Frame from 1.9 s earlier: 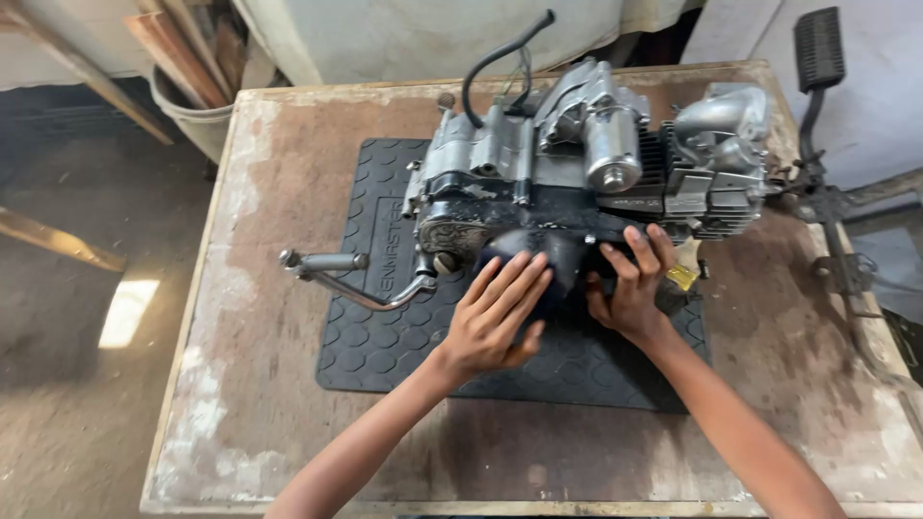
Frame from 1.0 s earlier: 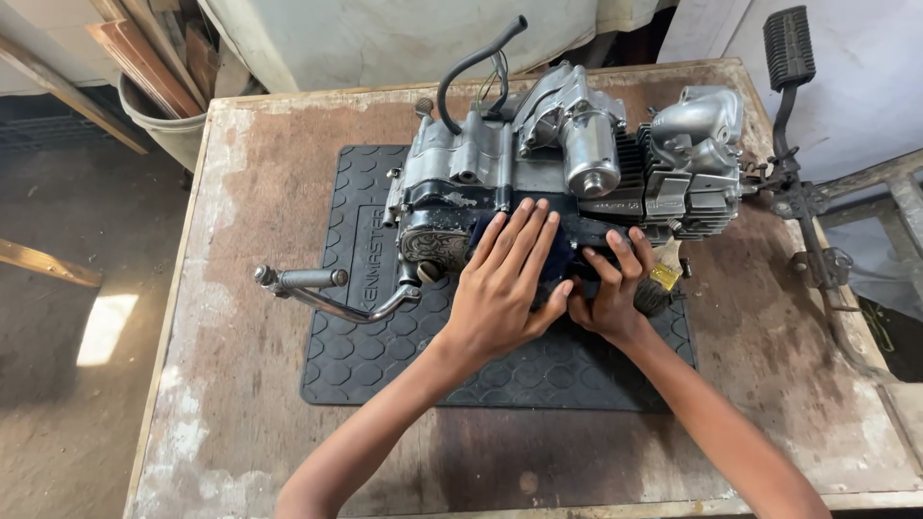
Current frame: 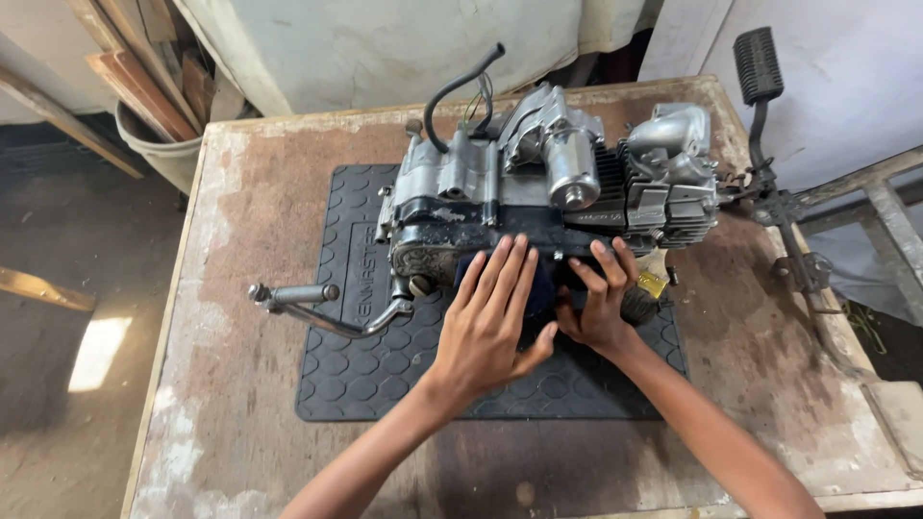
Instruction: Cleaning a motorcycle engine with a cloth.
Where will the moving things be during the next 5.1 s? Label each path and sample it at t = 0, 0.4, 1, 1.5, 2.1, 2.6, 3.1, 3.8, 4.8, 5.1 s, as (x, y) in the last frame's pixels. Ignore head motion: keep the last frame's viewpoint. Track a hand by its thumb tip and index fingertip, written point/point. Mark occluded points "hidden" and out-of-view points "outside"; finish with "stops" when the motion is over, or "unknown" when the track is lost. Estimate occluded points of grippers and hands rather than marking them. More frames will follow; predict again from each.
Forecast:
dark blue cloth: (511, 283) (502, 288) (498, 290) (491, 292) (485, 306) (501, 285) (503, 281) (485, 287) (495, 270) (498, 267)
left hand: (553, 318)/(535, 248) (557, 330)/(530, 257) (543, 329)/(522, 256) (517, 325)/(513, 261) (498, 329)/(500, 277) (522, 321)/(509, 252) (527, 319)/(520, 258) (506, 344)/(477, 279) (519, 322)/(519, 262) (518, 323)/(491, 249)

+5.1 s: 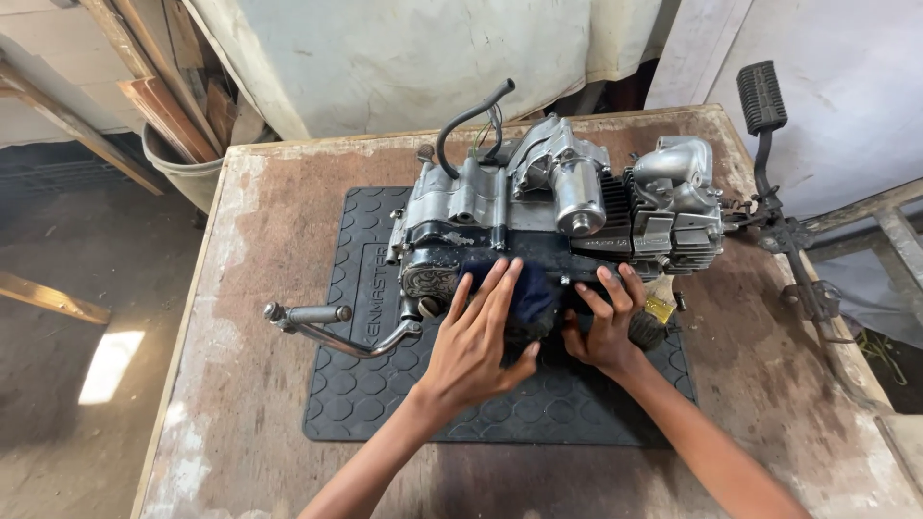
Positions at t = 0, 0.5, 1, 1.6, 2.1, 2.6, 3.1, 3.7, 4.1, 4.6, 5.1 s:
dark blue cloth: (516, 288) (522, 279) (518, 295) (525, 298) (504, 301) (506, 299) (489, 303) (495, 295) (469, 297) (473, 290) (494, 314)
left hand: (535, 345)/(510, 271) (544, 334)/(508, 258) (541, 347)/(505, 269) (561, 344)/(519, 269) (549, 331)/(503, 271) (558, 338)/(531, 281) (536, 342)/(504, 281) (556, 350)/(550, 287) (525, 348)/(512, 289) (521, 337)/(511, 281) (544, 374)/(527, 300)

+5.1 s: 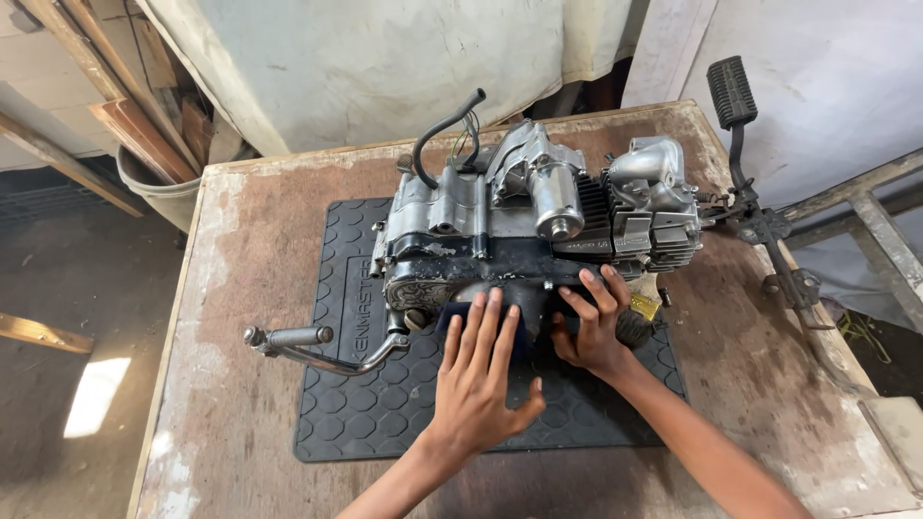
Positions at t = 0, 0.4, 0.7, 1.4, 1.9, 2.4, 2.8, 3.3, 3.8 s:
dark blue cloth: (480, 324) (516, 311) (512, 319) (497, 316) (503, 317) (505, 316) (479, 291) (498, 291) (504, 282)
left hand: (534, 381)/(513, 308) (553, 348)/(550, 281) (557, 358)/(530, 288) (524, 341)/(497, 280) (536, 349)/(512, 284) (552, 359)/(525, 286) (533, 339)/(498, 262) (546, 345)/(521, 265) (550, 333)/(524, 254)

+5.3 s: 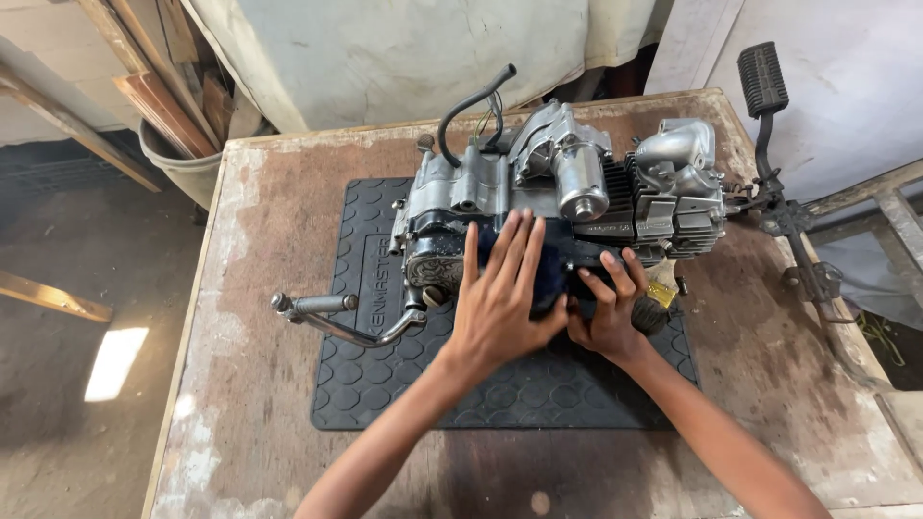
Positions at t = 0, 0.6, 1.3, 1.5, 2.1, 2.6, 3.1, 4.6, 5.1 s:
dark blue cloth: (519, 248) (512, 252) (503, 279) (508, 290) (526, 291) (513, 306) (520, 302) (522, 287) (522, 275)
left hand: (558, 294)/(541, 219) (566, 300)/(525, 207) (553, 334)/(513, 240) (555, 338)/(516, 244) (567, 335)/(533, 245) (542, 340)/(530, 262) (545, 337)/(535, 262) (482, 343)/(454, 241) (469, 341)/(447, 236)
right hand: (571, 293)/(578, 268) (569, 296)/(579, 268) (568, 294)/(575, 270) (570, 294)/(577, 270) (568, 297)/(575, 270) (567, 296)/(575, 272) (565, 295)/(574, 271) (490, 329)/(475, 284) (471, 344)/(468, 278)

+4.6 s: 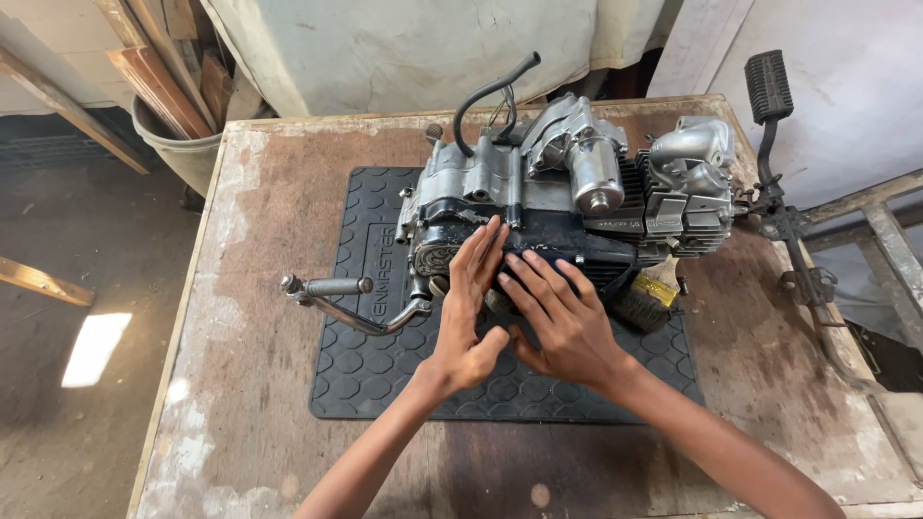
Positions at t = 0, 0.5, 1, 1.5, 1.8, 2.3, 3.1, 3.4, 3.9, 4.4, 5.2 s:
dark blue cloth: (545, 277) (544, 265) (540, 278) (526, 269) (552, 287) (562, 293) (541, 273) (543, 313) (616, 265) (621, 257) (574, 247)
left hand: (505, 329)/(483, 227) (494, 327)/(475, 221) (436, 238)/(452, 200) (441, 215)/(463, 188) (439, 217)/(462, 188) (442, 217)/(465, 187) (503, 261)/(543, 217) (498, 326)/(540, 250) (474, 311)/(547, 246) (476, 303)/(527, 250) (482, 244)/(503, 205)
right hand: (510, 318)/(499, 272) (491, 331)/(491, 265) (500, 312)/(499, 266) (479, 304)/(470, 268) (522, 317)/(531, 278) (555, 324)/(557, 287) (514, 291)/(497, 271) (560, 339)/(550, 311) (642, 264)/(636, 257) (648, 260)/(656, 252) (586, 256)/(581, 248)

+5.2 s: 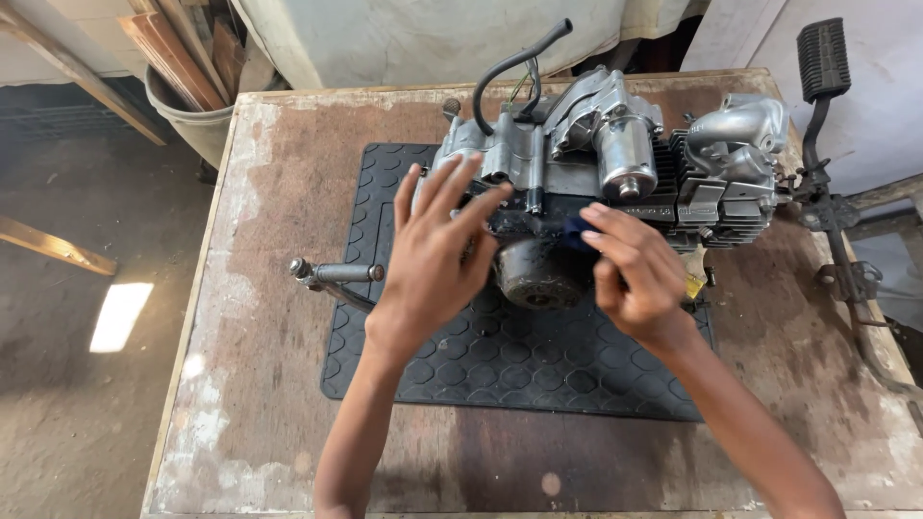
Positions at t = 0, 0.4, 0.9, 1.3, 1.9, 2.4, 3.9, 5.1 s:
dark blue cloth: (583, 235) (556, 271) (553, 280) (526, 269) (536, 278) (547, 285) (561, 269) (533, 255)
left hand: (482, 231)/(506, 188) (458, 186)/(476, 159) (458, 185)/(475, 164) (461, 188)/(477, 169) (468, 192)/(475, 166) (496, 213)/(480, 170) (454, 198)/(473, 163) (455, 196)/(470, 160)
right hand: (596, 245)/(590, 236) (541, 309)/(542, 270) (539, 310)/(536, 281) (527, 309)/(507, 281) (539, 315)/(522, 287) (538, 327)/(517, 293) (539, 320)/(541, 274) (528, 303)/(517, 260)

